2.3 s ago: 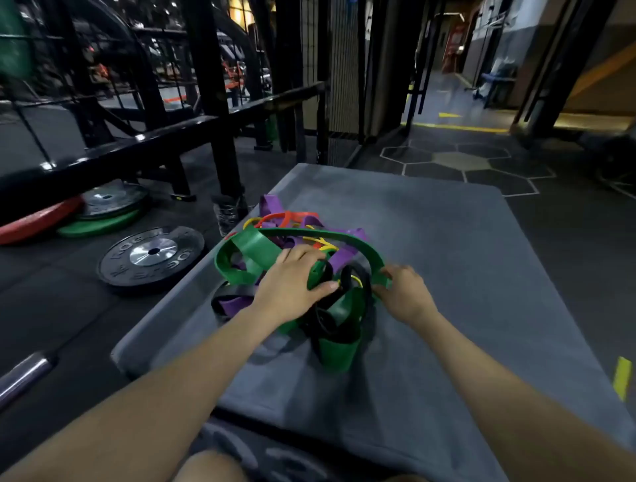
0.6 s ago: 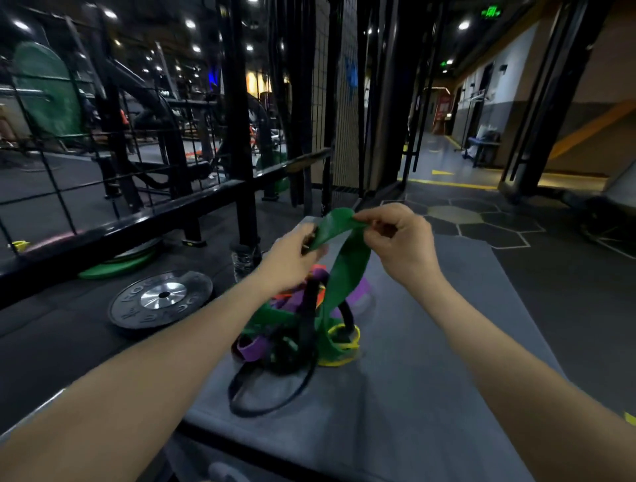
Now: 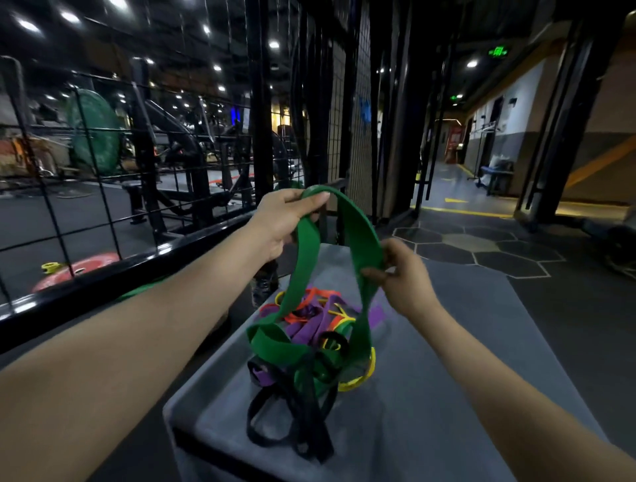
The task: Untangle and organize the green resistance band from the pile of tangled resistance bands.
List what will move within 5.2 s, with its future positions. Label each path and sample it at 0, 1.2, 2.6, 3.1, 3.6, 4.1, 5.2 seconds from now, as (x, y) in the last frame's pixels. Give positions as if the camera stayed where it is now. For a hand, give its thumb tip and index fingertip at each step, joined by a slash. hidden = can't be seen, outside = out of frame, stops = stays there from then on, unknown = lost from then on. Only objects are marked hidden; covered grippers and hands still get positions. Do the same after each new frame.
green resistance band: (323, 283) (354, 293) (392, 376) (404, 376) (422, 378) (421, 400) (408, 394)
black resistance band: (296, 407) (320, 428) (347, 427) (335, 414) stops
purple resistance band: (313, 323) (313, 323) (313, 323) (324, 323) (332, 324) stops
left hand: (329, 198)/(327, 198) (366, 236)/(361, 223) (354, 301)/(353, 302) (338, 364)/(332, 347) (351, 331)/(344, 330) (362, 362)/(367, 350) (354, 355)/(353, 359)
right hand: (362, 273)/(369, 256) (360, 254)/(365, 260) (373, 327)/(367, 301) (402, 269)/(409, 272) (447, 279)/(452, 282) (448, 373)/(443, 366) (409, 358)/(379, 329)

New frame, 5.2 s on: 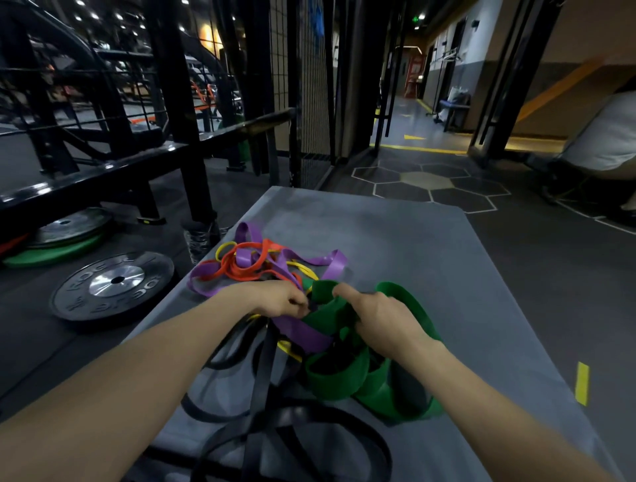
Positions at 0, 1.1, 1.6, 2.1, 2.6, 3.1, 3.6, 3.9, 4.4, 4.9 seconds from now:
green resistance band: (366, 353) (392, 321) (397, 319) (386, 342) (382, 337) (378, 319) (381, 317) (399, 322) (390, 323) (400, 326)
thin yellow resistance band: (288, 338) (288, 338) (309, 296) (301, 319) (296, 306) (297, 272) (290, 271) (294, 273) (298, 219) (344, 256)
purple resistance band: (278, 283) (271, 271) (295, 261) (281, 283) stops
thin red resistance band: (248, 261) (248, 261) (250, 252) (275, 259) stops
left hand: (305, 312)/(304, 316) (365, 319)/(346, 284) (315, 234)/(307, 236) (298, 319)/(304, 298) (292, 322)/(285, 286) (281, 273)/(276, 269) (295, 243)/(286, 239) (249, 262)/(250, 257) (287, 163)/(288, 146) (314, 245)/(322, 229)
right hand: (367, 312)/(332, 282) (430, 278)/(411, 259) (452, 286)/(457, 269) (394, 322)/(385, 278) (335, 319)/(352, 281) (360, 264)/(369, 256) (380, 266)/(384, 263) (409, 252)/(415, 257) (384, 273)/(385, 268) (395, 284)/(397, 288)

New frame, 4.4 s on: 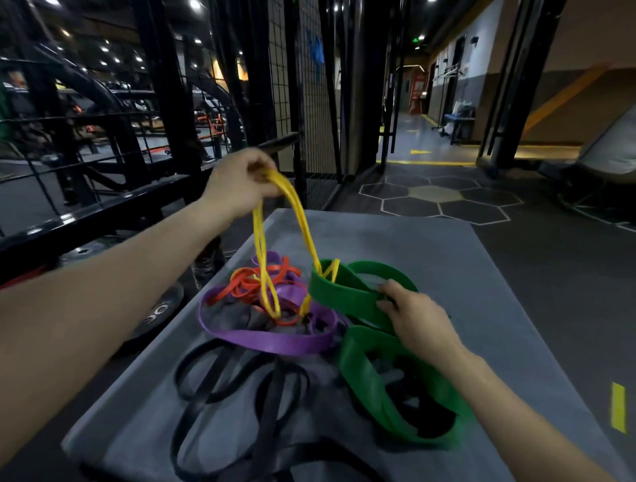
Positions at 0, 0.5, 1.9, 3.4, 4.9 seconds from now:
green resistance band: (390, 350) (401, 352) (392, 348) (404, 349) (388, 354)
thin yellow resistance band: (283, 248) (336, 282) (295, 284) (295, 279) (252, 329)
black resistance band: (253, 422) (253, 422) (253, 422) (253, 422) (262, 467)
left hand: (277, 191)/(276, 174) (311, 268)/(319, 252) (269, 294)/(261, 308) (227, 248)/(237, 270) (307, 447)/(290, 345)
right hand: (380, 297)/(382, 291) (394, 307)/(397, 311) (412, 284)/(416, 297) (445, 287)/(449, 303) (394, 314)/(403, 304)

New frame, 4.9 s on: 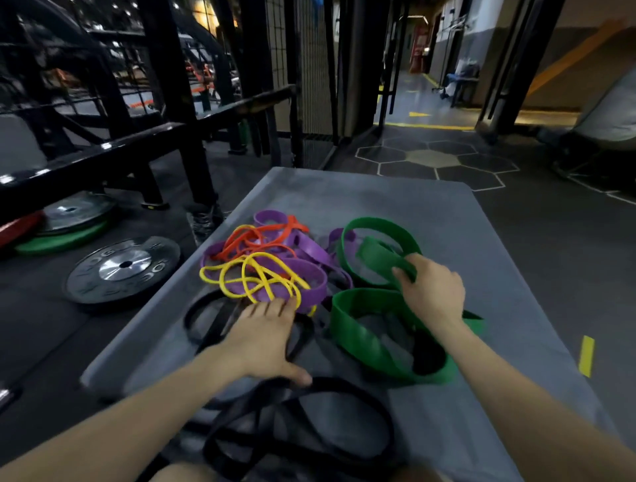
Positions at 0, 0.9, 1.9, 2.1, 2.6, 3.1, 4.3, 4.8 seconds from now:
green resistance band: (390, 303) (389, 305) (395, 291) (392, 296) (391, 305) (394, 306) (401, 305) (463, 340)
thin yellow resistance band: (258, 278) (279, 277) (276, 269) (267, 266) (213, 290) (217, 302) (214, 260) (214, 260)
black resistance band: (278, 393) (240, 262) (274, 264) (267, 269) (209, 304) (223, 323) (227, 313) (227, 313)
purple resistance band: (288, 260) (288, 260) (290, 246) (282, 247) (244, 261) (260, 270) (252, 309) (252, 309)
thin red resistance band: (260, 238) (260, 238) (253, 234) (246, 235) (200, 241) (203, 241) (204, 246) (204, 246)
left hand: (314, 381)/(295, 294) (253, 236)/(245, 213) (321, 277)/(316, 249) (297, 267)/(298, 254) (241, 282)/(244, 246) (276, 262)/(268, 253) (350, 237)/(329, 236) (459, 220)/(468, 206)
right hand: (397, 265)/(405, 257) (377, 273)/(384, 276) (377, 266)/(382, 264) (373, 268)/(379, 268) (357, 265)/(363, 265) (366, 275)/(373, 278) (478, 277)/(497, 306) (508, 194)/(501, 228)

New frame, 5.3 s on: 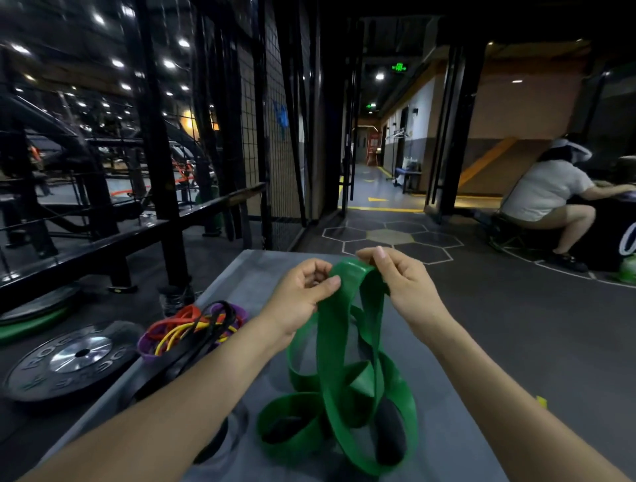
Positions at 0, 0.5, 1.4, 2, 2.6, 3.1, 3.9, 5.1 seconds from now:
green resistance band: (343, 368) (341, 355) (330, 343) (356, 337) (359, 328) (358, 293) (365, 212) (295, 232)
left hand: (339, 281)/(339, 277) (340, 259)/(326, 246) (340, 213)/(340, 198) (337, 228)/(345, 235) (362, 199)/(370, 197) (371, 213)/(380, 208) (372, 17)/(372, 19) (205, 66)/(236, 90)
right hand: (370, 247)/(352, 257) (346, 244)/(342, 231) (315, 275)/(334, 212) (375, 240)/(356, 230) (362, 196)/(356, 194) (381, 157)/(385, 145) (367, 89)/(368, 60) (272, 240)/(277, 227)

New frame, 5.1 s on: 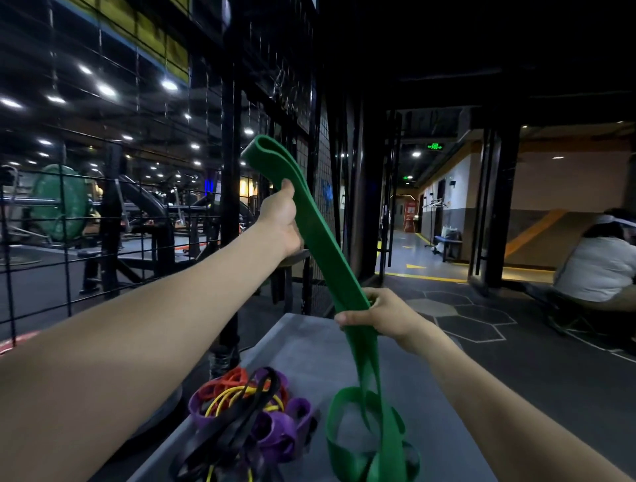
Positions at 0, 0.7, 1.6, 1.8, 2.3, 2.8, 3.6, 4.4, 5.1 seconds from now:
green resistance band: (353, 313) (330, 333) (337, 331) (335, 329) (331, 334) (345, 336) (383, 435) (337, 343) (355, 333)
left hand: (293, 184)/(311, 197) (281, 189)/(293, 203) (289, 187)/(303, 200) (284, 190)/(298, 203) (269, 197)/(284, 206) (247, 216)/(262, 222) (389, 366)/(376, 322) (338, 213)/(340, 220) (357, 197)/(355, 200)
right hand: (332, 319)/(337, 307) (328, 335)/(348, 331) (337, 335)/(347, 318) (336, 335)/(349, 330) (334, 347)/(355, 341) (349, 339)/(369, 334) (387, 346)/(384, 335) (402, 304)/(409, 305) (382, 307)/(379, 287)

